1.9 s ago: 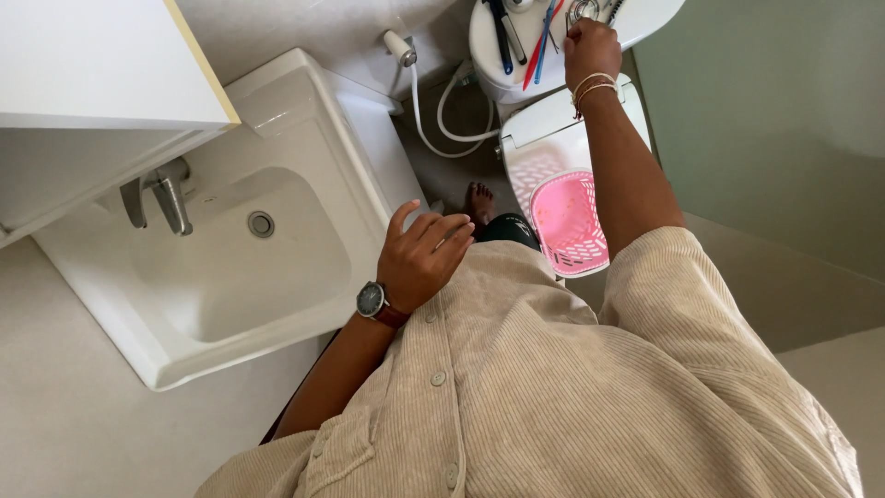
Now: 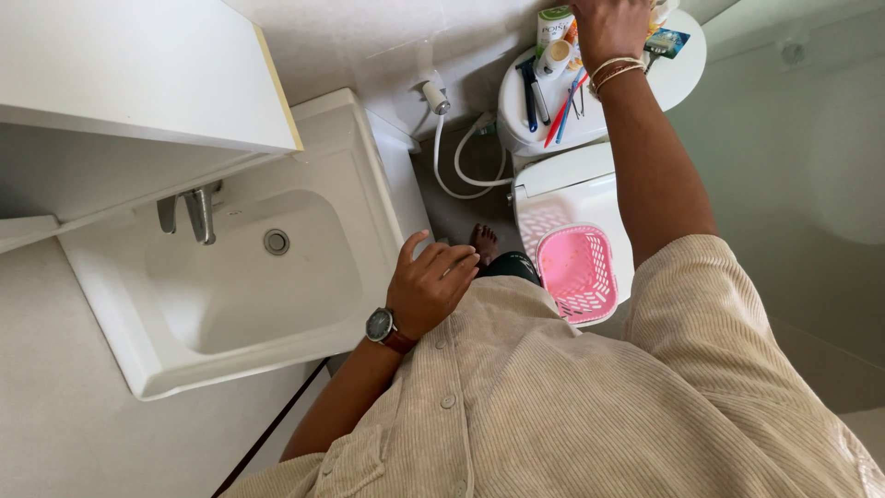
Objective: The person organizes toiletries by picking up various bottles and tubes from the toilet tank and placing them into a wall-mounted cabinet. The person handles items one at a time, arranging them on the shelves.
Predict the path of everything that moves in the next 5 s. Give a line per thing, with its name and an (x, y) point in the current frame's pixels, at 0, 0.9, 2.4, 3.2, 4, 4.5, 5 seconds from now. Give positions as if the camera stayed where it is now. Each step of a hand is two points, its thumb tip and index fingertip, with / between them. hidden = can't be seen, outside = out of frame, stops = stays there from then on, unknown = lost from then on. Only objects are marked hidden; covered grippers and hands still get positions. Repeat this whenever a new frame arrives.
right hand: outside/(582, 14) outside/(598, 3) unknown

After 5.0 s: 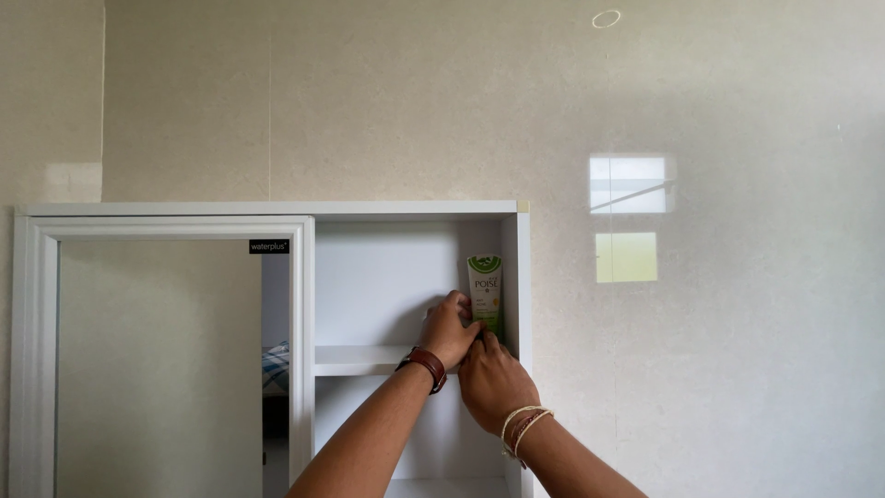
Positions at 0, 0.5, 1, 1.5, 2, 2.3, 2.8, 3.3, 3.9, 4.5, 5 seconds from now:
left hand: (480, 323)/(473, 310) (476, 322)/(472, 302) (466, 314)/(469, 286) (471, 324)/(458, 299) (476, 328)/(464, 319) (475, 325)/(462, 320) (480, 328)/(468, 323) (480, 329)/(469, 325) (481, 331)/(467, 324) (538, 395)/(560, 382) unknown
right hand: (476, 368)/(473, 347) (470, 365)/(473, 341) (475, 375)/(471, 367) (468, 374)/(477, 380) (466, 374)/(475, 383) (464, 370)/(472, 377) (471, 370)/(478, 375) (471, 370)/(480, 377) (471, 372)/(480, 378) (494, 479)/(503, 432) (525, 370)/(530, 334)

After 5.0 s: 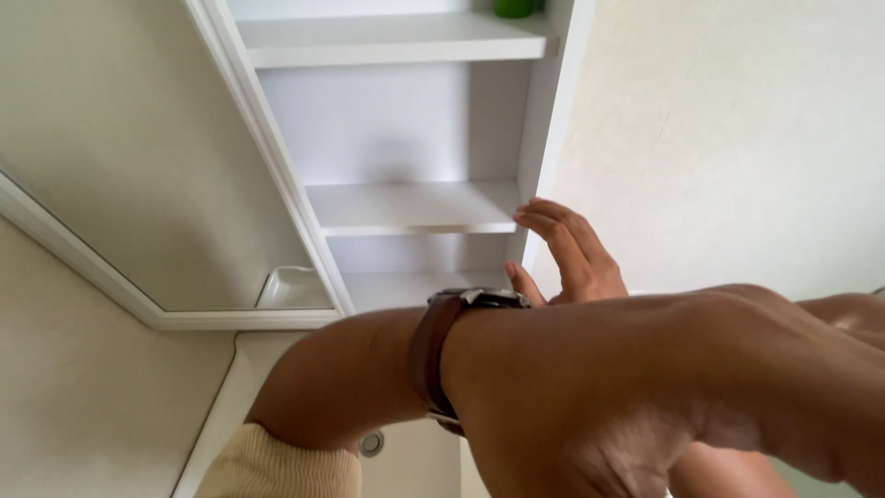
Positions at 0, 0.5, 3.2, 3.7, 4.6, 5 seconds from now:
right hand: (508, 262)/(517, 221) (525, 466)/(530, 413) unknown

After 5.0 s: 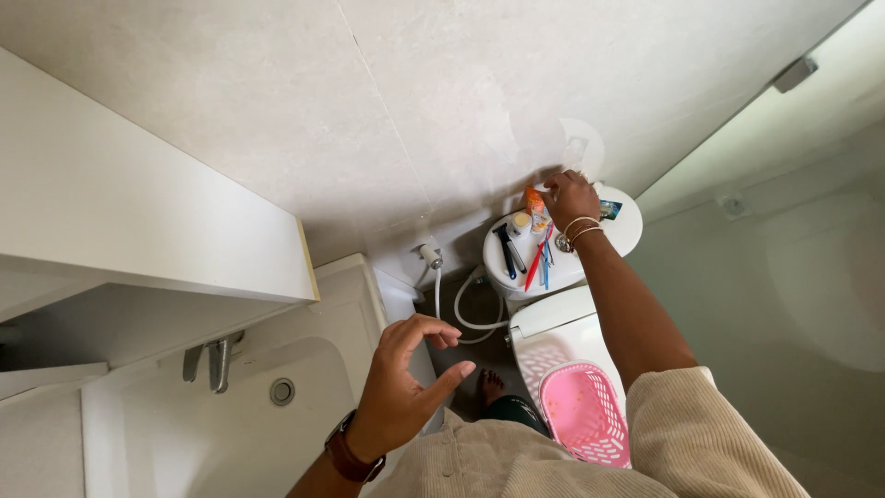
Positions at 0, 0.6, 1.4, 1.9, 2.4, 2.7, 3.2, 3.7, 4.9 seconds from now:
orange sunscreen tube: (535, 203) (536, 198) (220, 397) hidden hidden hidden hidden hidden hidden
left hand: (470, 363)/(459, 344) (465, 359)/(457, 337) (300, 366)/(278, 323) unknown
right hand: (546, 193)/(547, 189) (551, 182)/(548, 189) (350, 259)/(347, 261) unknown

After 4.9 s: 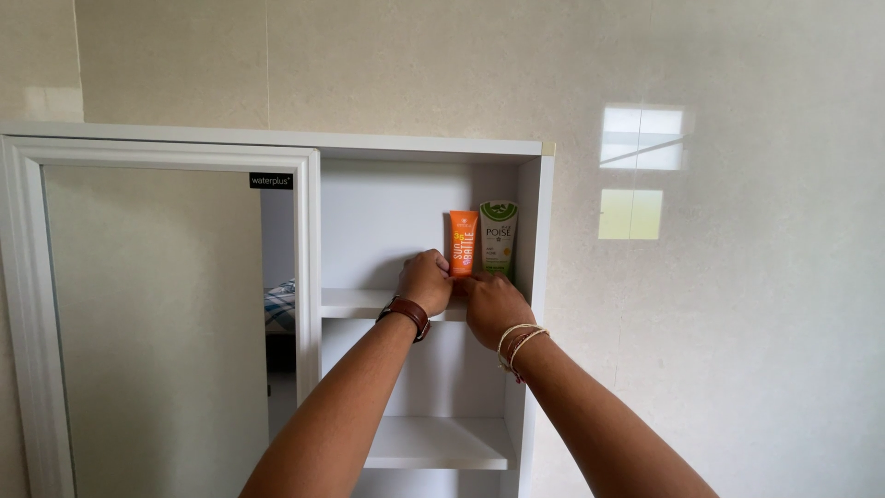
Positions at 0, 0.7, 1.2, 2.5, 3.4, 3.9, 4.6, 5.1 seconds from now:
left hand: (454, 279)/(449, 272) (457, 284)/(450, 275) (455, 285)/(449, 275) outside outside outside outside outside
right hand: (476, 299)/(460, 295) (477, 299)/(460, 296) (478, 300)/(465, 299) outside outside outside outside outside

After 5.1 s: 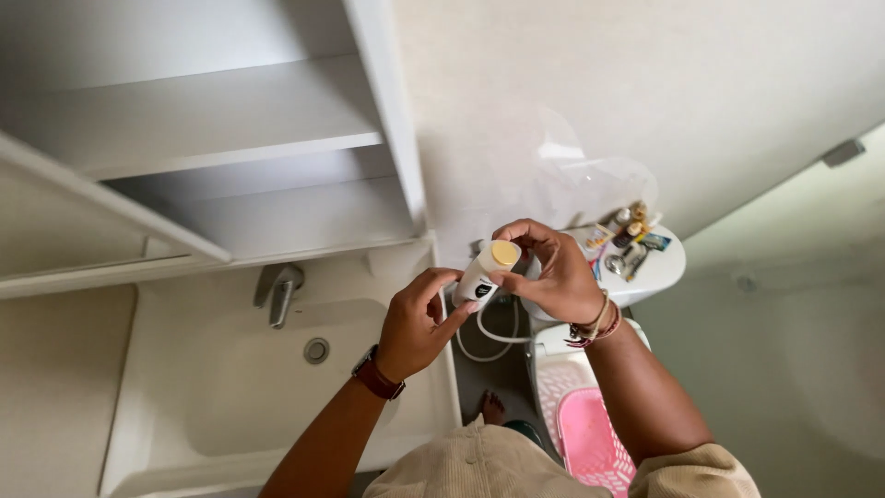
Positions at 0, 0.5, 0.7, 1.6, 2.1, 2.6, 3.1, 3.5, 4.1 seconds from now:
small white Pantene bottle with gold cap: (485, 274) (146, 69) outside outside outside outside outside outside outside
left hand: (471, 303)/(464, 276) (184, 160)/(153, 92) outside outside outside outside outside outside outside
right hand: (490, 273)/(498, 246) (230, 134)/(210, 18) outside outside outside outside outside outside outside

